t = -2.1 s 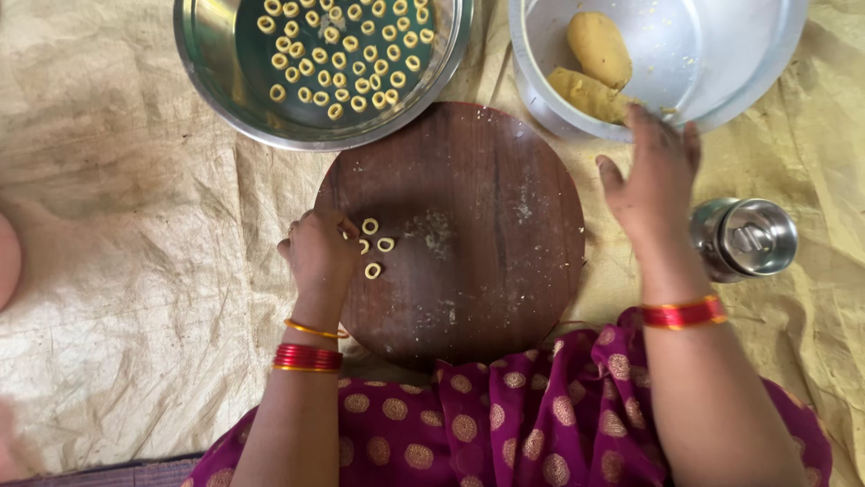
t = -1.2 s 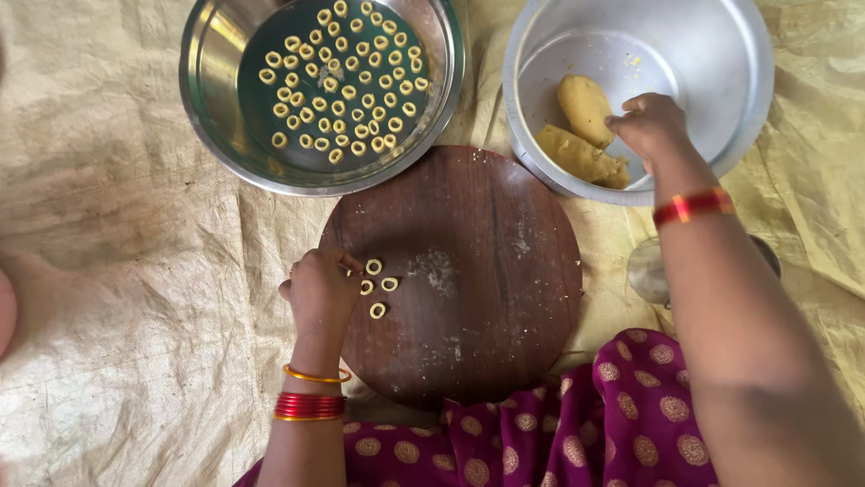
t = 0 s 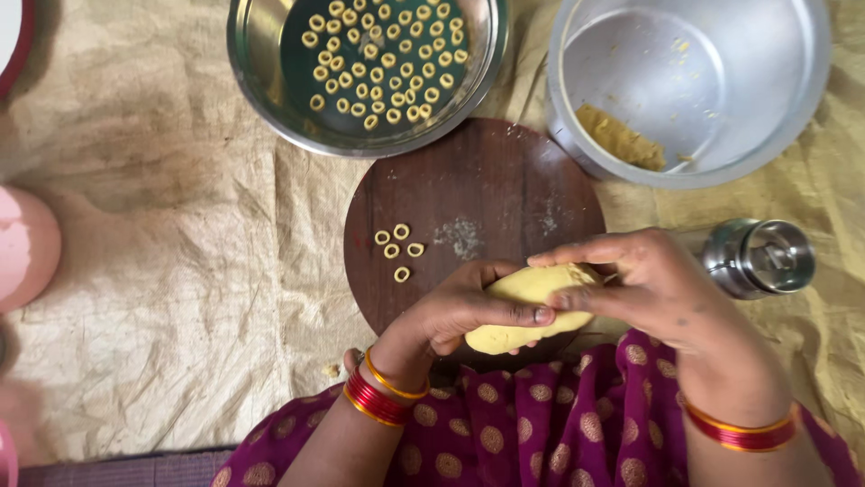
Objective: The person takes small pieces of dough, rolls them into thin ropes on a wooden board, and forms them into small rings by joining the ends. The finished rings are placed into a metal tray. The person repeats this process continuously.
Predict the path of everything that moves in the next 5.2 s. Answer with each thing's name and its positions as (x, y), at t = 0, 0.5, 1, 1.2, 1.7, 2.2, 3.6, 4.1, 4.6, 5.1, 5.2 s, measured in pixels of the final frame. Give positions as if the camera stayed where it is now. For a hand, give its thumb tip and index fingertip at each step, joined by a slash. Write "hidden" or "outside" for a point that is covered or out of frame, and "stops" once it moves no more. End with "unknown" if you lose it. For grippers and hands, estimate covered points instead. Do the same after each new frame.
large oval dough lump: (531, 307) (531, 324) (533, 303) (545, 331) (543, 302) (487, 288) (653, 88) (610, 110) stops
small yellow dough piece: hidden hidden hidden hidden (581, 253) (551, 215) (698, 138) (624, 180) (487, 255) (490, 283) (493, 274)
left hand: (545, 321)/(552, 296) (520, 312)/(560, 313) (533, 323)/(545, 316) (526, 321)/(563, 341) (542, 337)/(529, 265) (514, 281)/(510, 274) (489, 260)/(462, 223) (360, 252)/(337, 257) (350, 269)/(339, 244) stops
right hand: (559, 309)/(534, 262) (543, 295)/(527, 278) (733, 205)/(572, 197) (641, 312)/(547, 276) (590, 186)/(574, 231) (573, 216)/(548, 189) (689, 118)/(711, 108) (635, 133)/(618, 134) (464, 271)/(477, 216) (442, 340)/(457, 271) (446, 311)/(464, 248)

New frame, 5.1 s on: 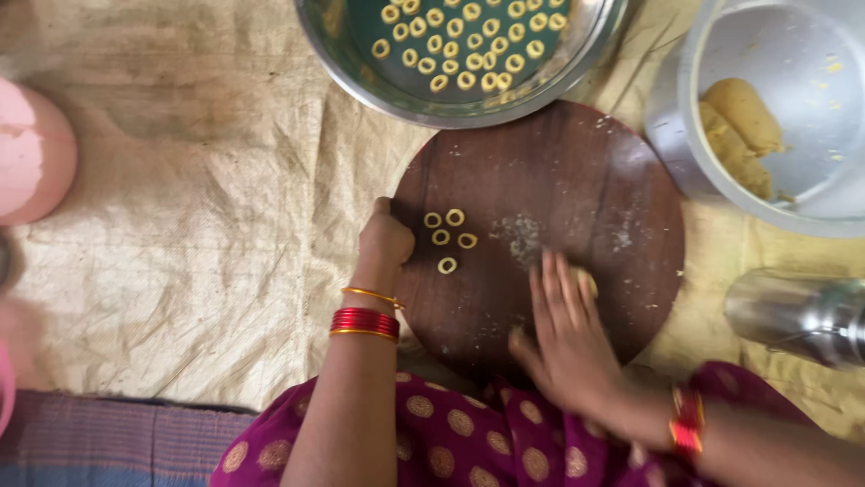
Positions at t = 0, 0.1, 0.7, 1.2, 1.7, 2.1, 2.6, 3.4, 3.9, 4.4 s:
small yellow dough piece: (574, 283) (575, 272) (572, 253) (582, 274) (581, 263) (622, 257) (613, 264) (599, 276) (630, 272) hidden
left hand: (402, 234)/(389, 200) (401, 232)/(387, 198) (414, 229)/(396, 200) (413, 229)/(397, 204) (417, 231)/(400, 210) (418, 226)/(399, 205) (416, 227)/(402, 205) (421, 217)/(409, 230) (464, 189)/(461, 179) (519, 238)/(527, 195)
right hand: (507, 332)/(538, 262) (514, 300)/(547, 237) (536, 264)/(567, 199) (525, 304)/(557, 232) (523, 284)/(538, 233) (615, 247)/(603, 234) (536, 148)/(584, 81) (555, 278)/(567, 223) (618, 279)/(606, 239) (574, 218)/(599, 162)

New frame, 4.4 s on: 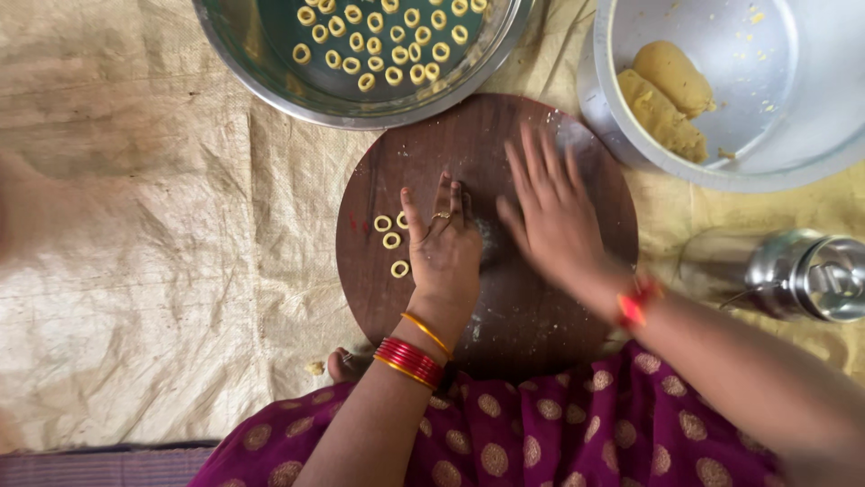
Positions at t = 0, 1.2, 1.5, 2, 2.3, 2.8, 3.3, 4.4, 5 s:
small yellow dough piece: hidden (555, 270) (535, 208) (526, 213) (535, 237) (551, 279) hidden hidden (555, 267)
right hand: (503, 205)/(518, 147) (556, 268)/(534, 234) (495, 149)/(496, 103) (489, 129)/(486, 67) (512, 280)/(502, 246) (552, 278)/(528, 246) (508, 289)/(522, 224) (497, 256)/(505, 191) (489, 278)/(504, 211)

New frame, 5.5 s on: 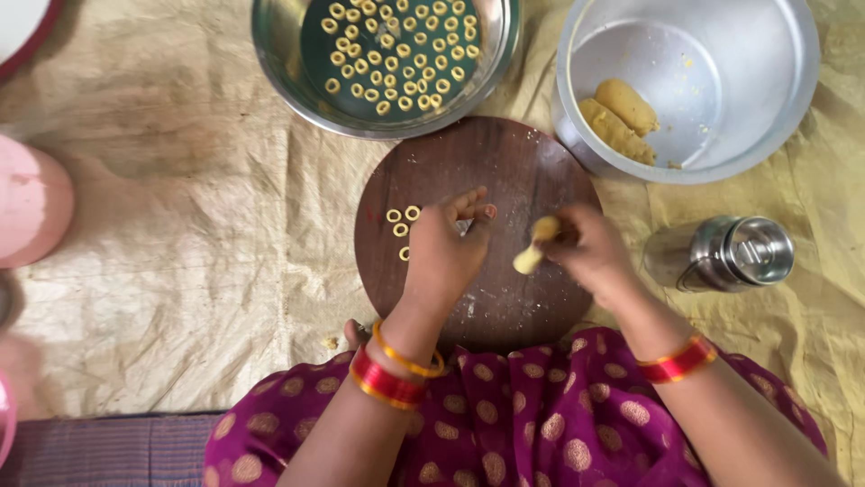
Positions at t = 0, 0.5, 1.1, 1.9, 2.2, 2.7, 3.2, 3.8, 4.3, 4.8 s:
small yellow dough piece: (537, 246) (524, 237) (515, 236) (442, 224) (424, 213) (416, 206) (399, 194) (349, 186) (334, 175) (315, 173)
short yellow dough roll: hidden hidden hidden (596, 190) (538, 154) (552, 153) stops
small dough ring: (412, 212) (412, 212) (412, 212) (412, 212) (412, 212) (412, 212) (412, 212) (412, 212) (398, 209) (398, 181)
left hand: (491, 213)/(482, 187) (500, 240)/(504, 235) (499, 234)/(502, 227) (465, 225)/(455, 207) (449, 208)/(442, 203) (427, 199)/(427, 191) (391, 177)/(403, 177) (328, 154)/(344, 162) (319, 144)/(338, 161) (301, 142)/(319, 153)
right hand: (539, 238)/(544, 214) (531, 254)/(527, 212) (527, 254)/(523, 216) (577, 198)/(581, 171) (541, 179)/(539, 152) (557, 176)/(546, 165) (557, 179)/(549, 165) (434, 232)/(428, 214) (397, 210)/(399, 200) (405, 175)/(403, 173)

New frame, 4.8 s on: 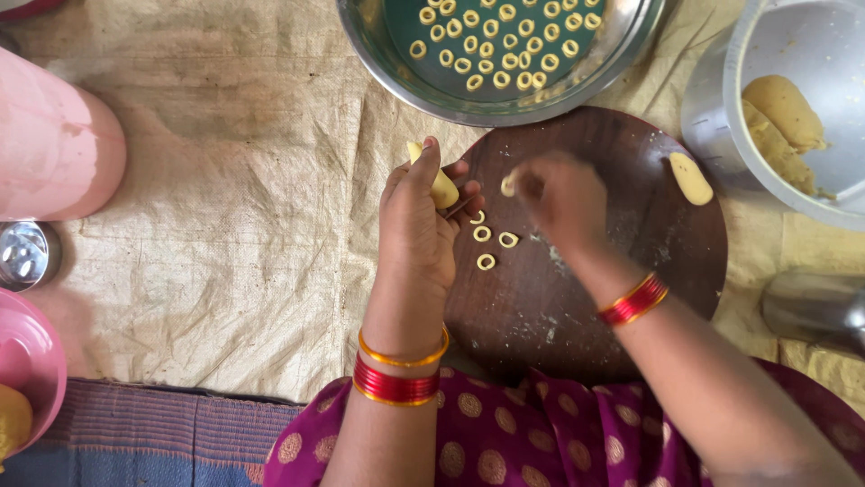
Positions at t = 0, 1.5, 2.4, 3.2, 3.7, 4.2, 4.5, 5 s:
small yellow dough piece: (435, 179) (428, 167) (421, 165) (403, 155) (402, 156) (399, 159) (404, 163) (406, 157)
small dough ring: (510, 185) (459, 72) stops
small dough ring: (508, 239) (514, 238) (511, 236) (433, 38) (433, 53) stops
small dough ring: (477, 216) (477, 216) (477, 216) (477, 216) (477, 216) (477, 216) (484, 214) (475, 81)
left hand: (430, 143)/(439, 152) (424, 134)/(431, 147) (417, 133)/(427, 146) (409, 126)/(414, 142) (405, 130)/(408, 142) (397, 132)/(405, 144) (401, 133)/(409, 145) (407, 132)/(411, 144)
right hand: (521, 181)/(519, 178) (508, 233)/(516, 230) (513, 235)/(516, 232) (433, 45)/(432, 44) (428, 57)/(431, 52) (481, 206)/(486, 195) (484, 212)/(493, 205) (480, 71)/(488, 71)

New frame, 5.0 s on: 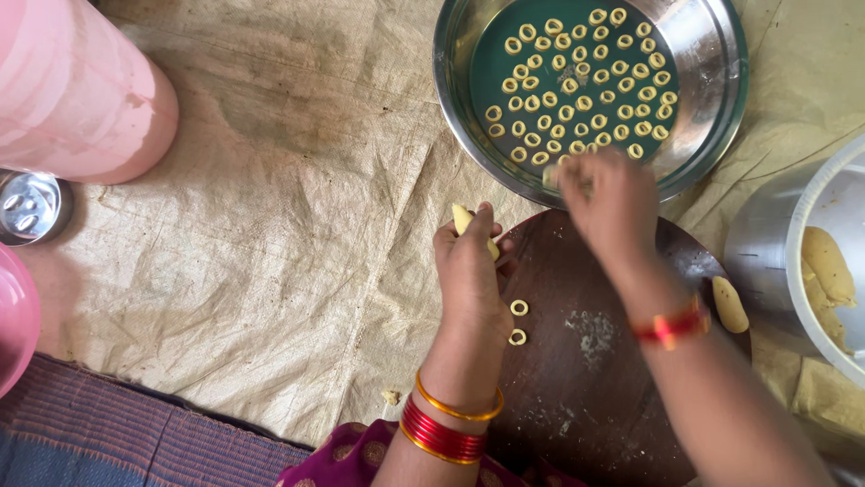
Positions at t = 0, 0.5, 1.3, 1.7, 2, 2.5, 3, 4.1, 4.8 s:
small yellow dough piece: (473, 229) (470, 224) (464, 227) (465, 228) (470, 225) (475, 214) (471, 220) (470, 220) (620, 309)
small dough ring: (551, 176) (480, 86) (487, 88) stops
small dough ring: (519, 307) (519, 307) (527, 306) (538, 279) (590, 142) (575, 122) (568, 135) stops
small dough ring: (516, 337) (516, 337) (516, 337) (516, 337) (516, 337) (516, 337) (516, 337) (555, 166) (566, 172)
left hand: (485, 208)/(478, 217) (490, 205)/(480, 213) (471, 202)/(465, 210) (472, 204)/(468, 212) (481, 201)/(476, 209) (486, 193)/(479, 202) (481, 197)/(478, 205) (480, 196)/(475, 201) (620, 331)/(622, 296)
right hand: (558, 168)/(564, 171) (492, 90)/(485, 85) (528, 308)/(528, 294) (552, 279)/(548, 276) (584, 144)/(586, 138) (573, 129)/(571, 120) (523, 312)/(521, 303) (572, 163)/(559, 163) (707, 422)/(695, 389)

